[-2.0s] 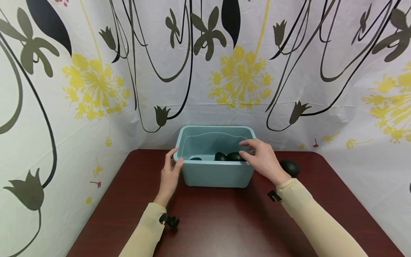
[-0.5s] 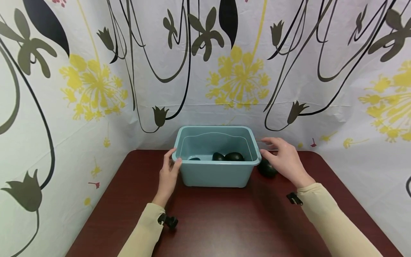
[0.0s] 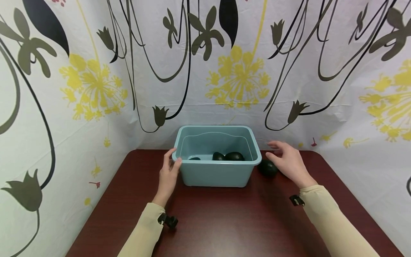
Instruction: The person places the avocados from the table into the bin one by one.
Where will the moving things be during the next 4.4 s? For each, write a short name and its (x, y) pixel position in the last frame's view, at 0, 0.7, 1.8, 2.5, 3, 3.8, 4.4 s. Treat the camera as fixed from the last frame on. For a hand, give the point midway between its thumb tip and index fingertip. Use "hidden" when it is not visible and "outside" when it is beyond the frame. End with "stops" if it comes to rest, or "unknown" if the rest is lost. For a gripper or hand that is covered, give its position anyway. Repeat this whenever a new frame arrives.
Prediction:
right hand: (271, 149) (272, 157) (271, 164) stops

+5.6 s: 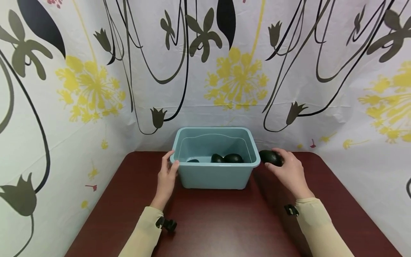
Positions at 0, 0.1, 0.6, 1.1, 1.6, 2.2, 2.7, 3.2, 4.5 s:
dark green avocado: (271, 158) (271, 157) (270, 154) (268, 152) (260, 150) (250, 148) (244, 148) (239, 150) hidden
right hand: (273, 156) (273, 156) (273, 153) (272, 151) (263, 149) (253, 147) (246, 147) (241, 149) (252, 145)

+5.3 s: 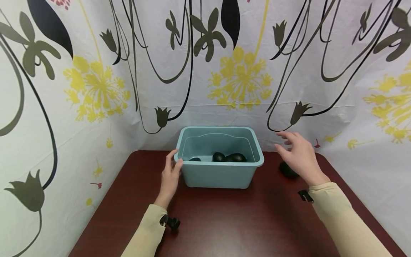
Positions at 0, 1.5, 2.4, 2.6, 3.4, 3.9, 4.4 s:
right hand: (280, 140) (290, 164) (291, 167) (291, 166) (290, 167) stops

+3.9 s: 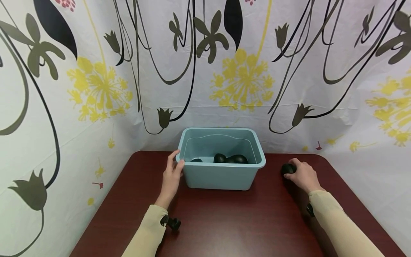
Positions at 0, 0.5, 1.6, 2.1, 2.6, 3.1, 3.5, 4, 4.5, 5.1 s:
dark green avocado: (290, 170) (289, 171) (286, 164) (284, 159) (282, 153) (279, 149) (271, 147) (262, 142) (254, 143) (248, 146)
right hand: (291, 169) (289, 170) (287, 163) (287, 157) (285, 152) (280, 147) (274, 145) (263, 140) (256, 141) (249, 145)

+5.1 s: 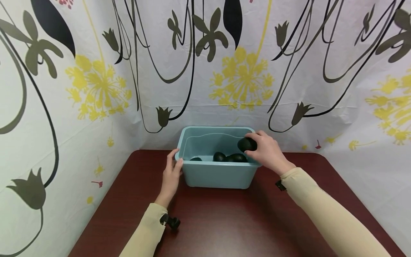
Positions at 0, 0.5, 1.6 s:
dark green avocado: (248, 145) (244, 155) (244, 155)

